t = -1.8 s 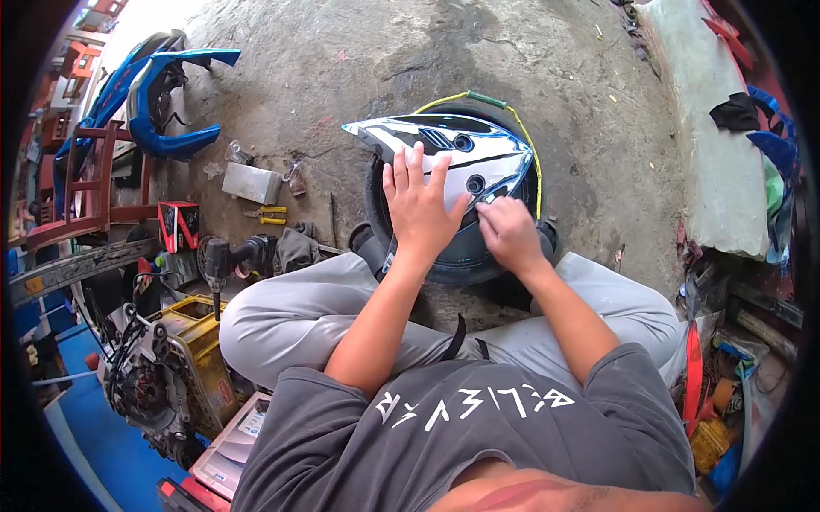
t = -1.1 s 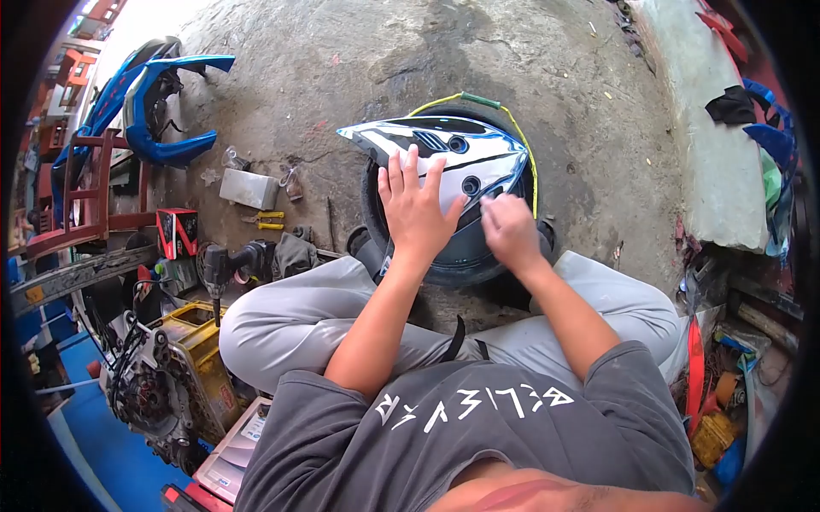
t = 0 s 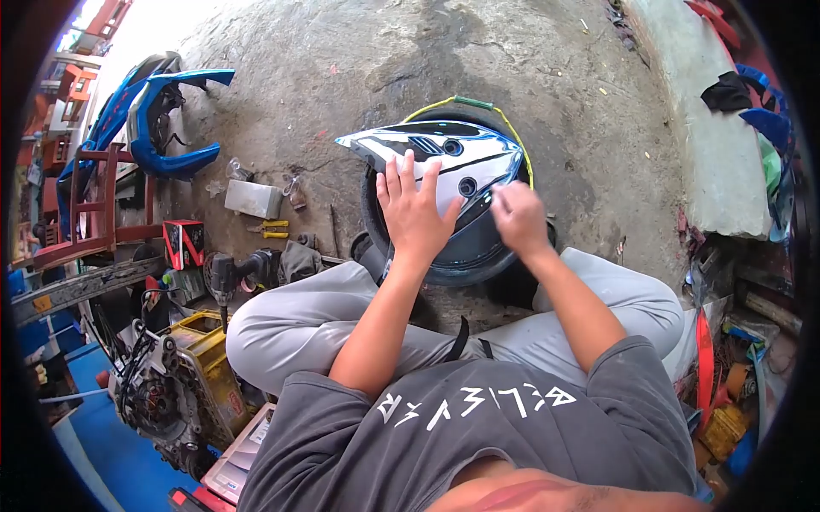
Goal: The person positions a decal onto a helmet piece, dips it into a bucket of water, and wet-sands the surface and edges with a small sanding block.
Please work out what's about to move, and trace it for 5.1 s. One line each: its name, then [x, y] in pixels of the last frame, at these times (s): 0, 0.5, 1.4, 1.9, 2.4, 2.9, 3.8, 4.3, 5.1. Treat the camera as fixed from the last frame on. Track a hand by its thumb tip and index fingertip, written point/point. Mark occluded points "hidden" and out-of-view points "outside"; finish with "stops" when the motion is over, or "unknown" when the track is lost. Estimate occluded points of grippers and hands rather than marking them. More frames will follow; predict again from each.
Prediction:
small sanding block: [496, 191] [466, 219] [479, 204] [501, 185] [491, 191] [481, 202] [468, 214] [467, 214] [460, 227]
right hand: [495, 198]/[495, 192] [469, 231]/[467, 222] [478, 216]/[478, 207] [498, 195]/[498, 188] [490, 202]/[490, 193] [478, 216]/[478, 207] [467, 229]/[466, 221] [471, 227]/[468, 220] [464, 237]/[467, 239]

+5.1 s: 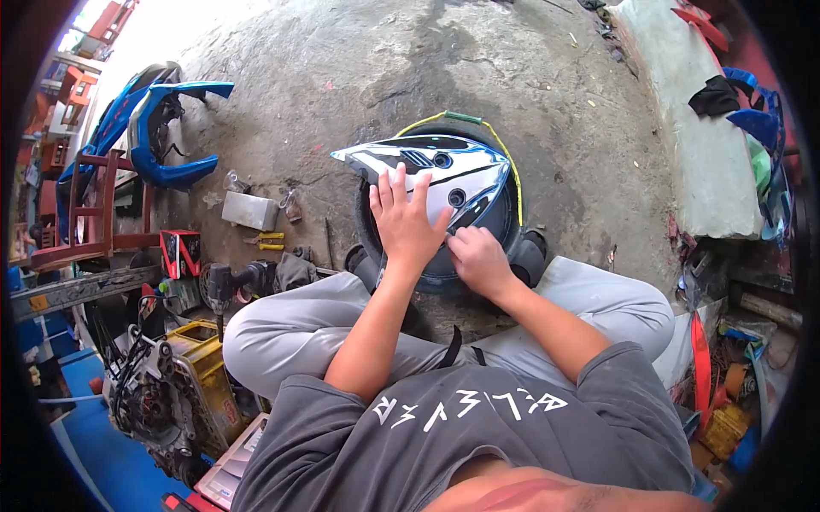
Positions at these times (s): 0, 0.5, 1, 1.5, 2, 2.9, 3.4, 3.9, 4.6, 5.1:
white and blue plastic shell piece: [441, 179] [442, 180] [441, 183] [440, 193] [439, 204] [438, 213] [439, 216] [435, 217] [439, 219] [437, 212]
small sanding block: [450, 237] [461, 225] [479, 203] [484, 199] [472, 218] [464, 223] [457, 235] [513, 183] [461, 226] [452, 235]
left hand: [447, 208]/[428, 174] [447, 211]/[428, 174] [446, 211]/[426, 176] [445, 214]/[424, 179] [442, 215]/[422, 180] [418, 246]/[428, 186] [421, 246]/[429, 188] [419, 170]/[411, 115] [432, 236]/[450, 185] [405, 233]/[418, 192]
right hand: [454, 246]/[457, 248] [463, 236]/[465, 234] [478, 214]/[480, 213] [485, 206]/[486, 207] [472, 229]/[470, 221] [467, 233]/[462, 226] [459, 245]/[455, 238] [514, 186]/[512, 180] [458, 229]/[461, 222] [451, 241]/[450, 237]

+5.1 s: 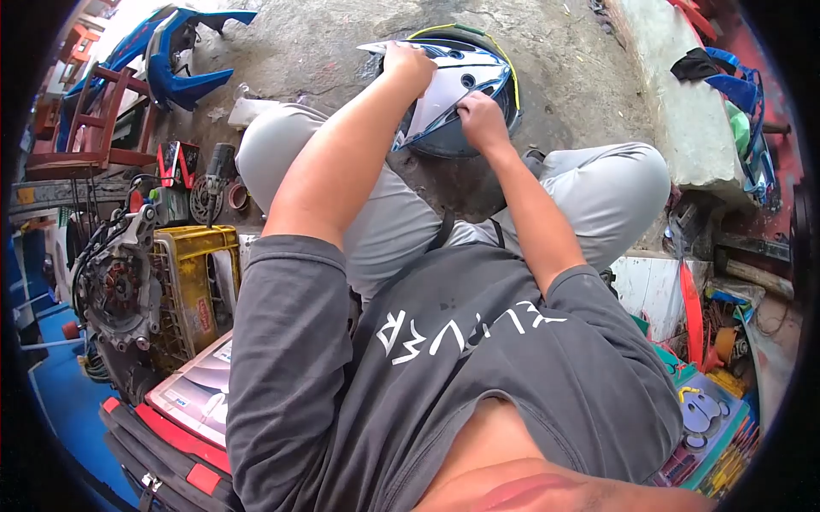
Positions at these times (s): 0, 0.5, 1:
small sanding block: [460, 104] [483, 94] [478, 93]
left hand: [419, 97]/[432, 68] [419, 97]/[423, 62] [412, 113]/[424, 62]
right hand: [459, 107]/[458, 107] [481, 96]/[482, 94] [476, 94]/[477, 93]

